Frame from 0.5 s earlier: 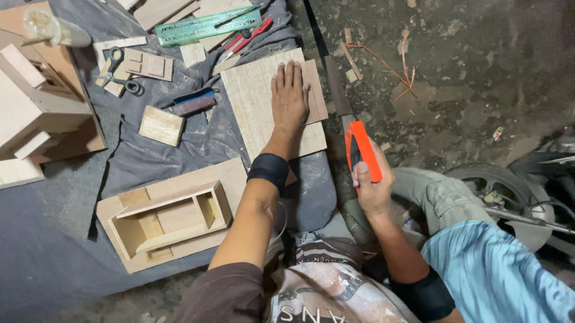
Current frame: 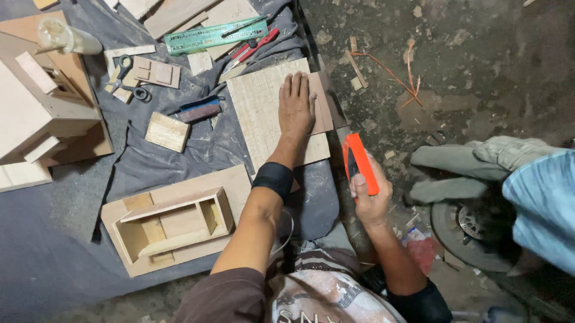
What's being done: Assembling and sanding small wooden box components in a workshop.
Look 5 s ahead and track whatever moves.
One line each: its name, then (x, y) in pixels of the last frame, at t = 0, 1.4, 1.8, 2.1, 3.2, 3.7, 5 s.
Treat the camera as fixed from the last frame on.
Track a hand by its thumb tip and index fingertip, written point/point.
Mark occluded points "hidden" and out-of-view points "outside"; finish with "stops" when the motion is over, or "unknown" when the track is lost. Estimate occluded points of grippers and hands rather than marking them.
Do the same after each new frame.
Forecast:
hand saw with orange handle: (343, 135) (341, 155) (336, 159) (339, 166) (340, 163) (336, 152) (342, 163)
right hand: (360, 177)/(363, 150) (351, 197)/(357, 173) (347, 201)/(353, 178) (346, 206)/(353, 182) (347, 202)/(353, 179) (344, 192)/(348, 169) (347, 199)/(351, 176)

